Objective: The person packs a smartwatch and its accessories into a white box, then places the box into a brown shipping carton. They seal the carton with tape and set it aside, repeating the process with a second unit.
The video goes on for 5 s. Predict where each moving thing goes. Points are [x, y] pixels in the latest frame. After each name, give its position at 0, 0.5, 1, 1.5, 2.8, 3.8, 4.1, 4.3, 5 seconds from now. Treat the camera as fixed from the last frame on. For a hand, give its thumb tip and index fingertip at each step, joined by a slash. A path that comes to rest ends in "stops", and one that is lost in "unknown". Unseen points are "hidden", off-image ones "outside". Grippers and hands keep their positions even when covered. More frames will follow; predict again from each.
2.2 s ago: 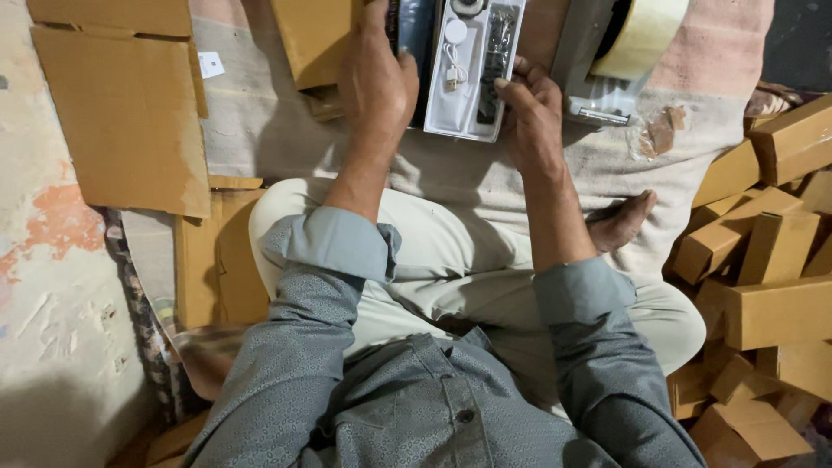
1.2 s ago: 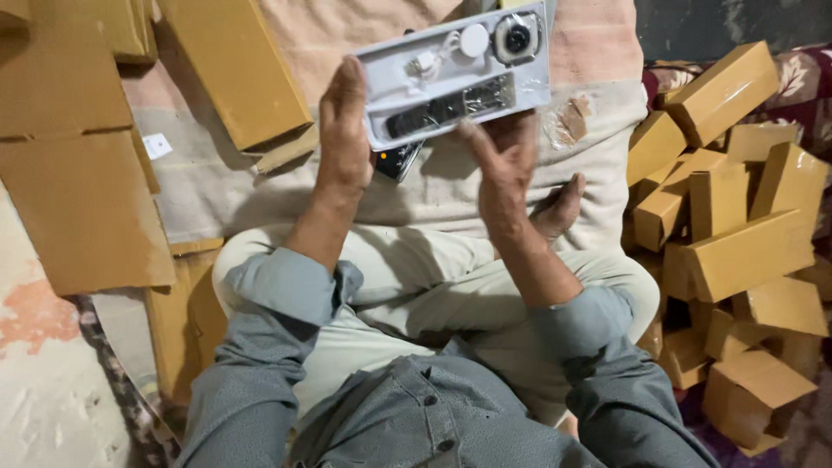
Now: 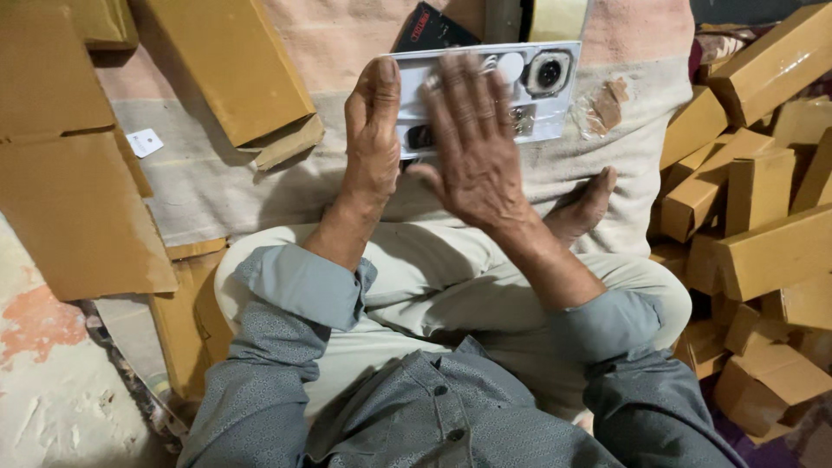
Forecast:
white box tray with smartwatch and accessories: [484, 99] [441, 51] [469, 74] [425, 71] [434, 70] [445, 69] [439, 75] stops
left hand: [384, 62]/[408, 89] [322, 51]/[349, 34] [331, 60]/[377, 68] [353, 73]/[333, 10] [331, 37]/[360, 51] [333, 44]/[364, 48] [329, 46]/[359, 49] [329, 49]/[360, 44] [328, 47]/[360, 40]
right hand: [405, 168]/[436, 81] [392, 184]/[400, 112] [516, 112]/[571, 48] [542, 115]/[543, 40] [529, 92]/[563, 31] [496, 109]/[506, 82] [494, 114]/[501, 90] stops

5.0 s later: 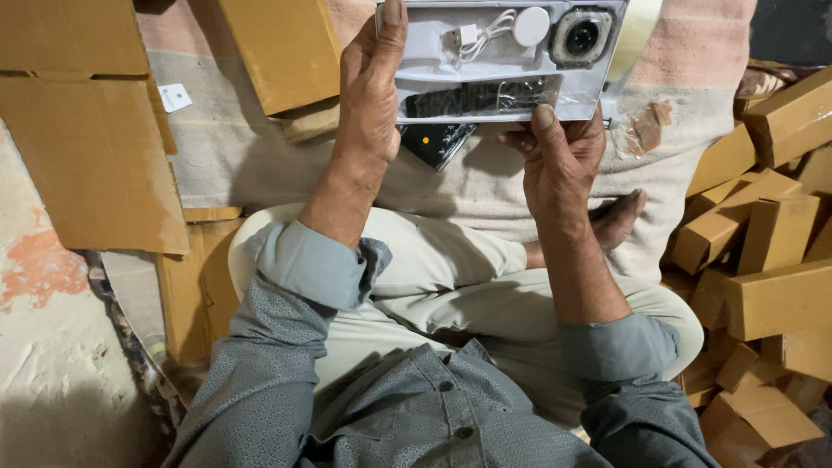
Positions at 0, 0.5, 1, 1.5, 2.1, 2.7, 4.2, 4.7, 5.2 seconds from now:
white box tray with smartwatch and accessories: [498, 62] [509, 63] [616, 47] [529, 97] hidden hidden hidden hidden hidden
black smartwatch box (lid): [435, 142] [435, 142] [453, 73] [467, 61] [515, 76] [443, 54] [503, 79] [469, 147] [483, 113]
brown shipping carton: [286, 55] [286, 55] [286, 55] [286, 55] [286, 55] [286, 55] [286, 55] [281, 32] [393, 32]
left hand: [391, 17]/[422, 15] [397, 26]/[426, 9] [472, 127]/[456, 29] [457, 93]/[482, 22] [490, 169]/[499, 36] [443, 111]/[430, 5] [476, 165]/[478, 55] [363, 75]/[361, 63] outside
right hand: [546, 111]/[556, 89] [550, 115]/[553, 92] [669, 94]/[668, 70] [593, 91]/[584, 77] [548, 100]/[529, 77] [479, 126]/[464, 108] [504, 116]/[498, 110] [481, 136]/[494, 124] [468, 138]/[500, 74]

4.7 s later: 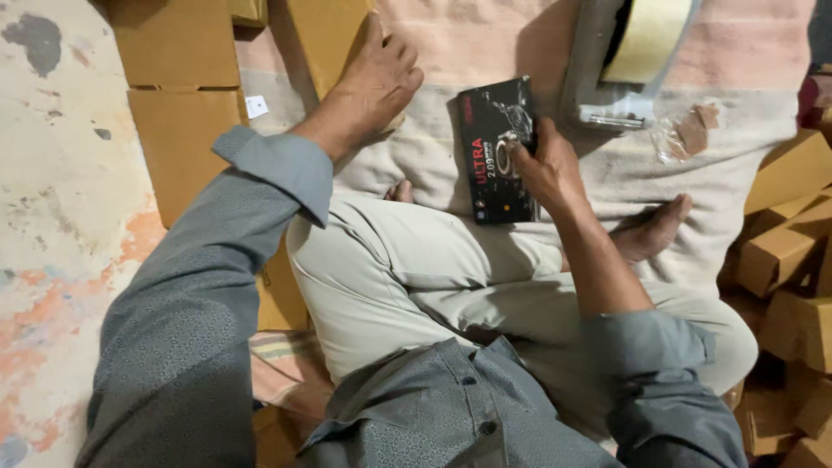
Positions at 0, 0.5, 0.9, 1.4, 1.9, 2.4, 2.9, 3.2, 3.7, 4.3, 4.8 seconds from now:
black smartwatch box (lid): [498, 151] [504, 114] [496, 88] [488, 101] [506, 103] [572, 64] [529, 75] [488, 83] [463, 113] [480, 102] hidden
brown shipping carton: [331, 49] [413, 40] [499, 116] [410, 89] [394, 102] [447, 158] [447, 162] [446, 158] [451, 146] [463, 144] [485, 175]
left hand: [403, 87]/[402, 77] [425, 1]/outside [474, 92]/[463, 88] [359, 22]/[360, 33] [348, 16]/[354, 24] [441, 43]/[446, 70] [458, 60]/[455, 84] [446, 52]/[455, 80] [455, 58]/[449, 92] [493, 85]/[448, 55] [496, 95]/[464, 103]
right hand: [511, 141]/[526, 130] [493, 139]/[525, 80] [550, 103]/[530, 111] [491, 136]/[540, 114] [526, 123]/[535, 112] [564, 111]/[580, 88] [577, 92]/[668, 18] [535, 117]/[581, 50] [496, 135]/[496, 120] [500, 125]/[538, 91] [536, 100]/[548, 87]

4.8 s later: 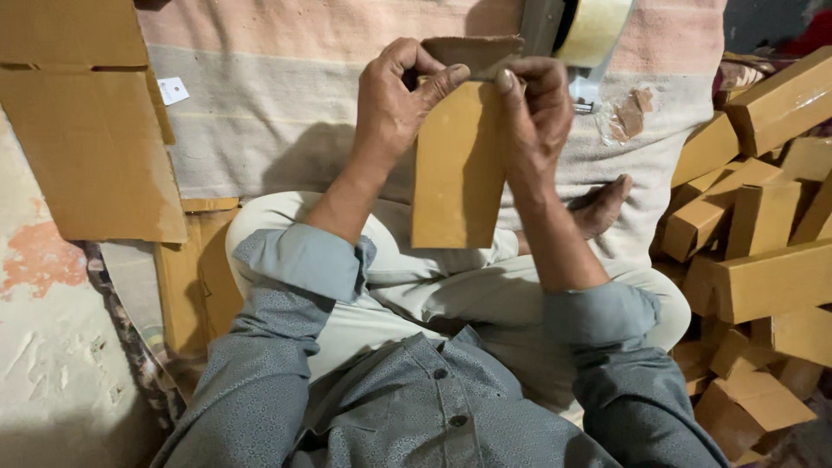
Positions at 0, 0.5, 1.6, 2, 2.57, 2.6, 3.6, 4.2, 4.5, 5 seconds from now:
brown shipping carton: [459, 156] [464, 169] [456, 167] [458, 178] [459, 198] [458, 202] [493, 193] [490, 196] [488, 194] [483, 172]
strip of clear tape: hidden hidden hidden hidden hidden hidden [585, 90] [572, 116] [572, 118] [552, 134]
left hand: [465, 72]/[431, 81] [470, 86]/[436, 81] [457, 80]/[461, 83] [481, 100]/[454, 100] [489, 134]/[471, 110] [490, 138]/[475, 116] [532, 149]/[522, 108] [533, 151]/[523, 110] [526, 146]/[512, 111] [506, 120]/[497, 87]
right hand: [503, 78]/[514, 65] [540, 70]/[520, 78] [505, 88]/[501, 83] [500, 95]/[505, 109] [528, 94]/[528, 102] [546, 89]/[547, 100] [586, 109]/[580, 128] [570, 128]/[563, 146] [572, 130]/[566, 147] [558, 144]/[553, 163]

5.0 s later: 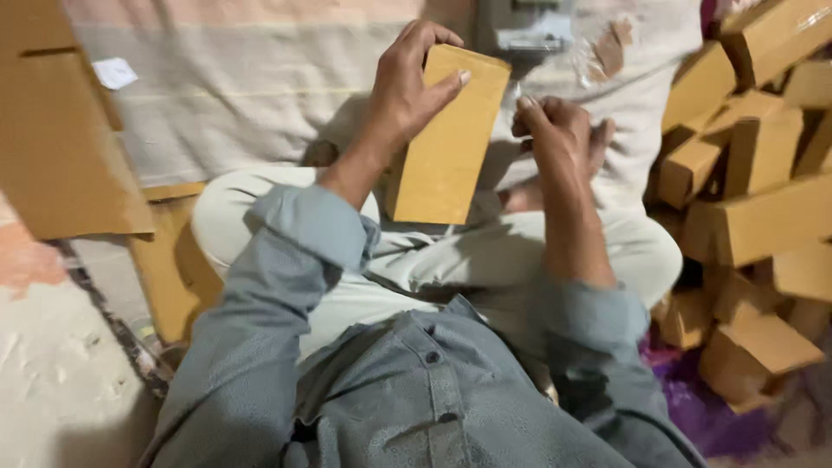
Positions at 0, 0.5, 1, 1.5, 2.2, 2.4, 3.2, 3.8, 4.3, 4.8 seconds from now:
brown shipping carton: [447, 135] [391, 59] [385, 71] [389, 51] [420, 68] [437, 115] [493, 299] [441, 355] [455, 395] outside
strip of clear tape: [520, 88] [411, 89] [370, 91] hidden hidden hidden hidden hidden hidden hidden
left hand: [466, 77]/[452, 41] [394, 83]/[349, 52] [369, 97]/[355, 37] [383, 25]/outside [386, 39]/[353, 17] [341, 89]/[341, 82] [436, 284]/[414, 249] [348, 364]/[352, 261] [429, 441]/[443, 344] [373, 271]/[384, 239]
right hand: [527, 99]/[524, 121] [430, 81]/[433, 104] [394, 75]/[410, 105] [386, 64]/[408, 76] [468, 114]/[475, 95] [526, 113]/[518, 101] [436, 280]/[459, 252] [455, 420]/[490, 404] [510, 402]/[532, 360] outside/[820, 327]

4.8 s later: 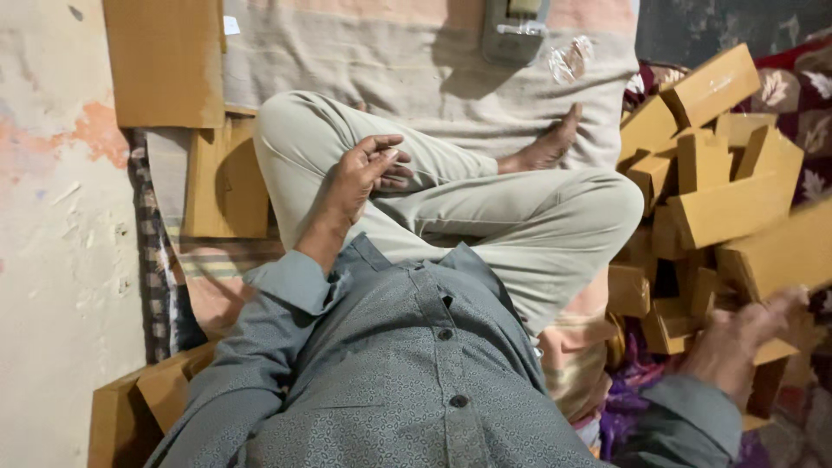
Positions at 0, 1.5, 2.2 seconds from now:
brown shipping carton: [786, 254] [714, 198] [714, 198]
right hand: [766, 279]/[746, 275] [407, 97]/[418, 116] [479, 66]/[470, 69]

